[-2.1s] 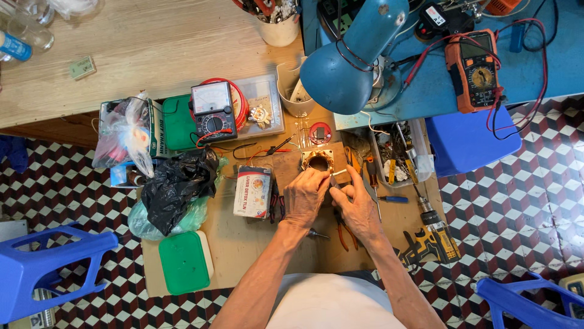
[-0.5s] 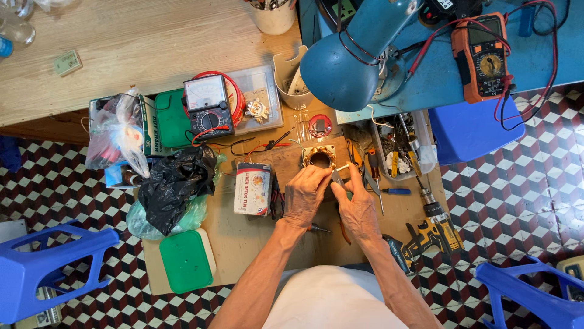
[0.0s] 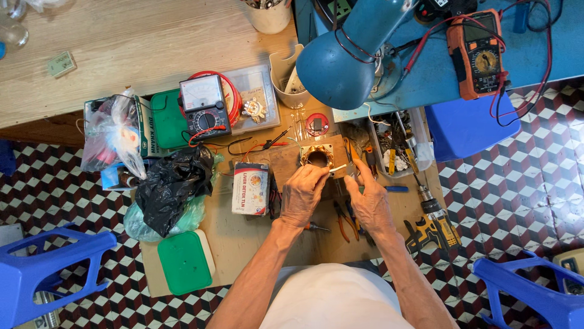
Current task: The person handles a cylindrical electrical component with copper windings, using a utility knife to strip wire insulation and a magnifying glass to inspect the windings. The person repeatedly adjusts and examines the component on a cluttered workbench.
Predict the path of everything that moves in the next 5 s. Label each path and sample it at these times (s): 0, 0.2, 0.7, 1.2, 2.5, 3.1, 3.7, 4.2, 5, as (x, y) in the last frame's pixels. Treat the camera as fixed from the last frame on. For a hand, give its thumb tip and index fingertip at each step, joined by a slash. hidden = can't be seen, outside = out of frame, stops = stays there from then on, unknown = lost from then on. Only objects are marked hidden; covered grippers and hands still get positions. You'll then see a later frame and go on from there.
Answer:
green utility knife: (353, 174) (335, 179) stops
right hand: (350, 180)/(359, 160) (334, 186)/(352, 158) (331, 184)/(347, 161) (331, 184)/(346, 161) (331, 186)/(343, 164) (336, 186)/(347, 164) (329, 186)/(340, 165) (328, 183)/(334, 173) (332, 184)/(339, 167)

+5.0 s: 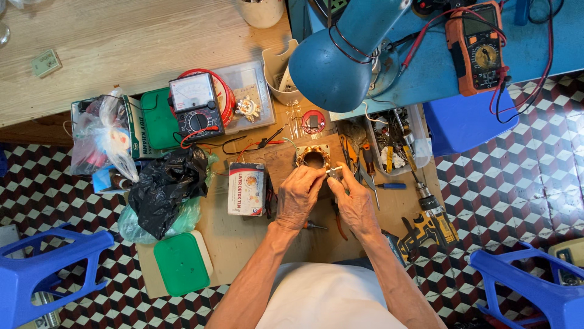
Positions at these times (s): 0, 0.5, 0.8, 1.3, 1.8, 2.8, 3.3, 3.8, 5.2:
green utility knife: (334, 176) (339, 204) (362, 205) (348, 210) (345, 209) (346, 208) (346, 204) (350, 203) (350, 177)
right hand: (331, 181)/(338, 164) (339, 177)/(336, 165) (364, 165)/(352, 162) (342, 171)/(338, 174) (341, 173)/(337, 174) (341, 170)/(336, 173) (338, 166)/(338, 170) (335, 168)/(335, 164) (333, 170)/(335, 169)

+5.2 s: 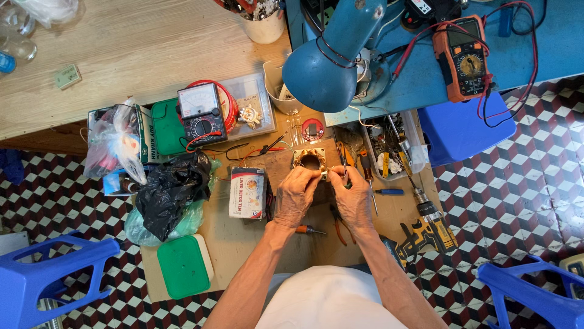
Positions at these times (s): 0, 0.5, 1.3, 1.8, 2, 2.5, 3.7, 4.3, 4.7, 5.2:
green utility knife: (348, 181) (347, 182) (348, 207) (348, 207) (351, 204) (351, 206) (351, 240) (344, 211) (343, 210) (336, 213)
right hand: (331, 174)/(333, 174) (332, 171)/(332, 173) (340, 169)/(333, 173) (337, 166)/(334, 174) (336, 164)/(333, 175) (345, 169)/(339, 170) (343, 208)/(336, 213) (350, 181)/(337, 179) (345, 179)/(334, 178) (342, 182)/(331, 178)

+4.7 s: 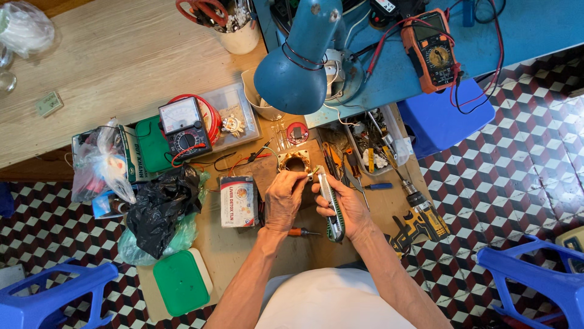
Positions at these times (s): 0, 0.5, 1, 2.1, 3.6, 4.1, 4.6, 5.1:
motor stator with copper windings: (295, 164) (295, 164) (296, 165) (300, 159) (299, 174) (299, 175) (301, 180) (307, 178)
green utility knife: (332, 207) (325, 211) (317, 214) (320, 212) (342, 209) (335, 186) (331, 193) (339, 191)
left hand: (304, 180)/(303, 175) (305, 178)/(303, 173) (304, 179)/(304, 174) (316, 166)/(315, 160) (297, 168)/(295, 169) (301, 142)/(296, 159) (304, 145)/(301, 157) (301, 159)/(301, 157)
right hand: (331, 177)/(321, 177) (328, 180)/(317, 177) (324, 184)/(318, 175) (325, 181)/(317, 170) (344, 173)/(327, 168) (323, 154)/(313, 156) (320, 163)/(311, 155) (329, 157)/(320, 155)

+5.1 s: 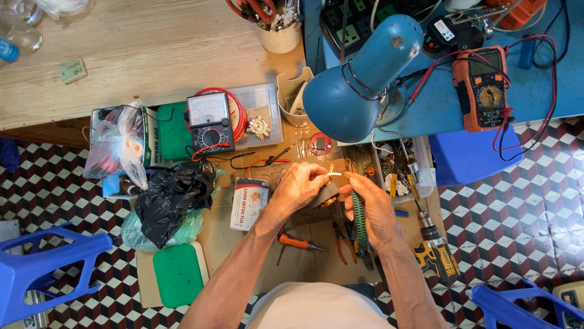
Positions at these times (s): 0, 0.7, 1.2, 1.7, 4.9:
motor stator with copper windings: (324, 193) (328, 191) (326, 190) (327, 186) (322, 181)
green utility knife: (360, 217) (350, 192) (375, 228) (374, 238) (382, 217)
left hand: (326, 176)/(325, 173) (324, 175)/(324, 174) (270, 155)/(276, 151) (322, 203)/(314, 186) (310, 212)/(307, 197)
right hand: (356, 181)/(345, 175) (337, 190)/(345, 167) (366, 202)/(371, 194) (362, 215)/(376, 193) unknown

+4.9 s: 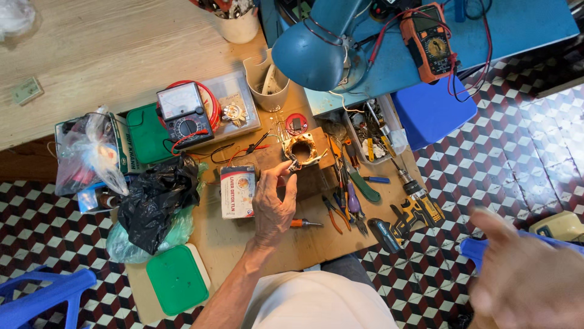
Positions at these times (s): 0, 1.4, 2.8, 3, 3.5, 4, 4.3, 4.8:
motor stator with copper windings: (300, 150) (280, 154) (293, 145) (296, 144) (295, 145) (297, 146) (299, 148) (302, 150)
green utility knife: (363, 186) (363, 186) (351, 181) (339, 181) (323, 153) (322, 153) (321, 148) (327, 149)
left hand: (294, 178)/(289, 164) (287, 169)/(285, 167) (263, 148)/(271, 150) (271, 141)/(279, 141) (290, 138)/(292, 136) (291, 137)/(294, 135) (295, 136)/(296, 135) (297, 135)/(300, 132)

